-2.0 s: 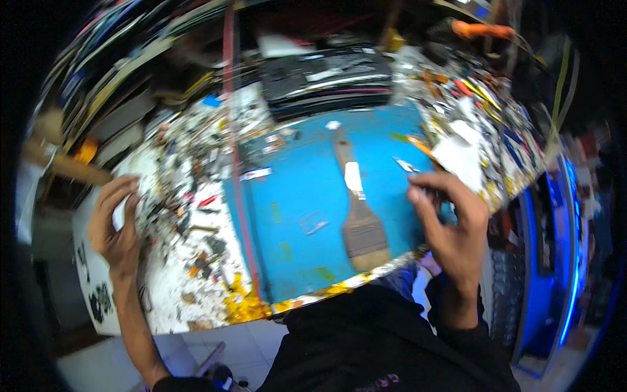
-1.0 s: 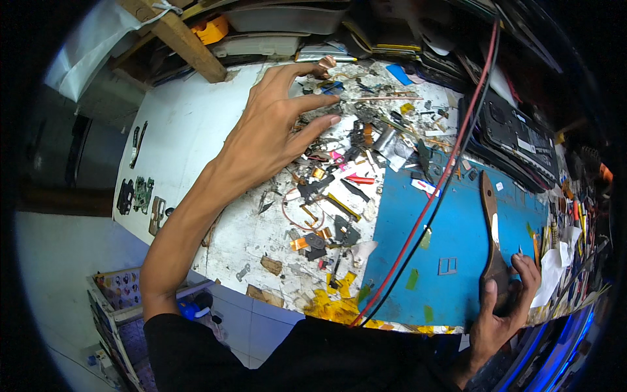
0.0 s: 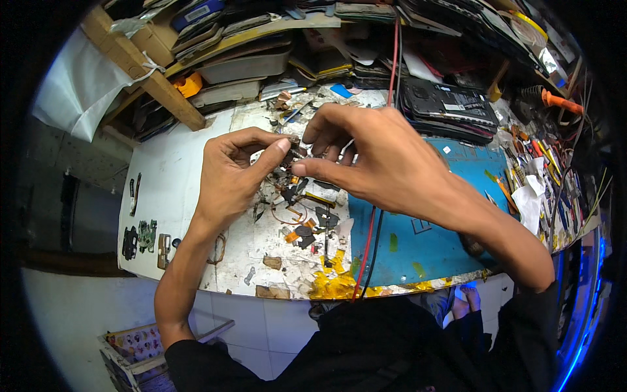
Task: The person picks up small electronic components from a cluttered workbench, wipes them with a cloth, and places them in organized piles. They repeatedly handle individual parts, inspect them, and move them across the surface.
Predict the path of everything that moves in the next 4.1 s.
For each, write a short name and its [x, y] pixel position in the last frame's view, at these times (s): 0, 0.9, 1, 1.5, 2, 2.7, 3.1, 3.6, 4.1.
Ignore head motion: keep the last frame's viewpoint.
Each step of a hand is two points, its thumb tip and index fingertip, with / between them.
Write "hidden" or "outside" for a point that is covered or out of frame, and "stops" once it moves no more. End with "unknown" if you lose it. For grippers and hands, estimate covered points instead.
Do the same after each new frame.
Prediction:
white wiping cloth: [527, 204] [527, 204] [527, 204] [527, 204] [527, 204] [523, 215] [521, 220] [528, 211] [528, 211]
small dark circuit board: [293, 146] [288, 132] [290, 129] hidden hidden hidden [311, 136] stops
left hand: [284, 145]/[289, 142] [273, 131]/[283, 137] [274, 131]/[284, 136] [253, 125]/[254, 119] [241, 130]/[238, 122] [271, 160]/[265, 148] [279, 158]/[278, 151] [296, 175]/[302, 156] [288, 171]/[294, 156]
right hand: [313, 163]/[321, 144] [296, 131]/[297, 126] [298, 125]/[298, 124] [288, 139]/[290, 133] [301, 128]/[299, 122] [492, 169]/[493, 147] [550, 194]/[553, 190] [504, 218]/[503, 205] [497, 228]/[497, 221]

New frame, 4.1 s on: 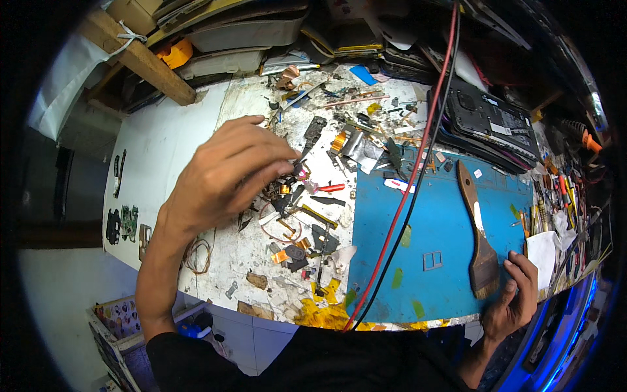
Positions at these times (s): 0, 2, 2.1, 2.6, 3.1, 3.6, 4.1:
wooden-handled paintbrush: [480, 238] [486, 242] [485, 241] [507, 316] [527, 340] [527, 309] [544, 263]
small dark circuit board: [313, 131] [300, 155] [308, 169] [408, 263] [460, 317] hidden hidden
left hand: [285, 172]/[293, 154] [295, 154]/[296, 119] [304, 172]/[306, 134] [435, 303]/[458, 297] [449, 310]/[456, 299] [453, 308]/[468, 301] [300, 282]/[294, 280]
right hand: [508, 274]/[508, 261] [472, 261]/[490, 230] [475, 260]/[491, 229] [504, 303]/[525, 278] [518, 321]/[535, 298] [530, 288]/[537, 275] [542, 256]/[529, 242]

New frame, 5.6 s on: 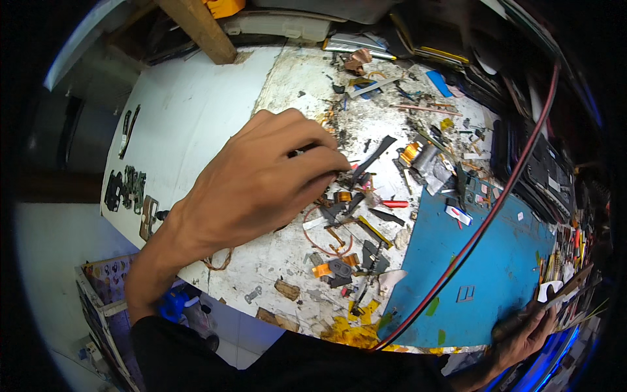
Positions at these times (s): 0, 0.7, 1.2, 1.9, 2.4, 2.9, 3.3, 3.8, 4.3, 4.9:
wooden-handled paintbrush: [544, 306] [526, 283] [530, 279] [525, 283] [528, 287] [528, 295] [546, 304] [552, 311] [551, 317] [543, 324]
left hand: [320, 183]/[344, 161] [299, 145]/[322, 116] unknown
right hand: [541, 311]/[549, 295] [500, 298]/[527, 284] [504, 302]/[524, 285] [502, 304]/[523, 289] [504, 303]/[525, 289] [504, 303]/[527, 292] [523, 310]/[537, 301] [535, 316]/[550, 311] [535, 319]/[549, 313] [530, 322]/[544, 315]

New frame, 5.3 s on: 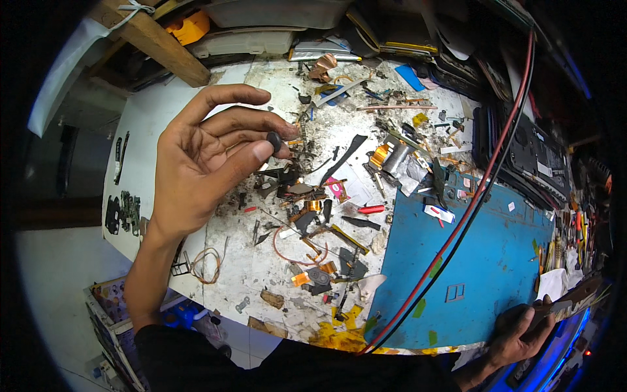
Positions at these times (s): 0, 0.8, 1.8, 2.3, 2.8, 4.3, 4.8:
wooden-handled paintbrush: [547, 310] [547, 304] [544, 304] [546, 296] [540, 283] [503, 280] [503, 280]
small round black component: [273, 142] [258, 131] [282, 169] [291, 172] hidden hidden hidden
left hand: [267, 155]/[263, 92] [257, 144]/[261, 115] [274, 170]/[280, 155] [284, 183]/[297, 160] [266, 169]/[263, 158] [230, 127]/[239, 120] [238, 130]/[247, 113]
right hand: [531, 311]/[546, 304] [531, 307]/[545, 299] [530, 307]/[546, 297] [528, 303]/[549, 292] [518, 305]/[539, 289] [364, 186]/[358, 163] [531, 256]/[543, 231]

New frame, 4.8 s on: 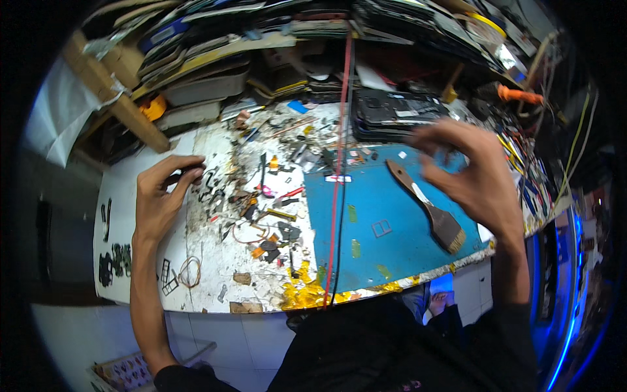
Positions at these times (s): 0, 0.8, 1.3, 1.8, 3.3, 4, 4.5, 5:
wooden-handled paintbrush: [431, 211] [431, 211] [431, 211] [431, 211] [431, 211] [431, 211] [421, 211] [417, 222]
white wiping cloth: [484, 231] [484, 231] [484, 231] [484, 231] [484, 231] [484, 231] [484, 231] [488, 201]
left hand: [197, 171]/[201, 159] [231, 237]/[228, 224] [317, 226]/[308, 206] [348, 309]/[328, 272] [287, 281]/[282, 259] [299, 283]/[278, 260] [251, 273]/[250, 267] [344, 276]/[352, 265]
right hand: [422, 169]/[417, 146] [337, 315]/[341, 281] [333, 253]/[329, 228] [492, 221]/[495, 211] [492, 228]/[491, 218] [495, 231]/[495, 220] [421, 239]/[430, 211] [458, 219]/[472, 192]

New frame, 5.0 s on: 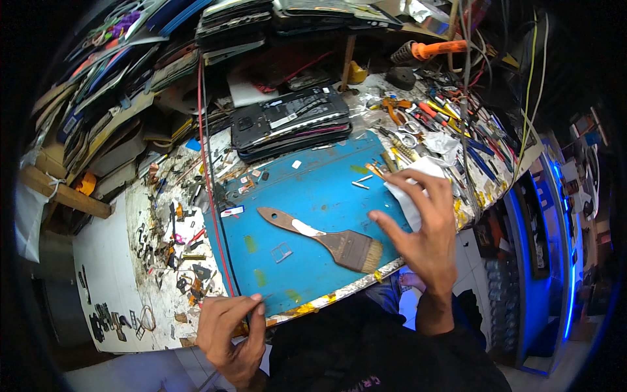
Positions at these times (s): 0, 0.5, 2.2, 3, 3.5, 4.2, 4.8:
white wiping cloth: [416, 186] [448, 187] [440, 196] stops
left hand: [257, 305]/[252, 297] [301, 292]/[306, 280] [202, 294]/[190, 268] [140, 232]/[135, 220] [146, 240]/[143, 229] [160, 246]/[155, 228] [154, 232]/[151, 219]
right hand: [380, 217]/[390, 183] [452, 204]/[446, 184] [361, 235]/[361, 232] [383, 235]/[383, 232] [403, 280]/[415, 261] [401, 235]/[398, 235] [389, 236]/[387, 234]

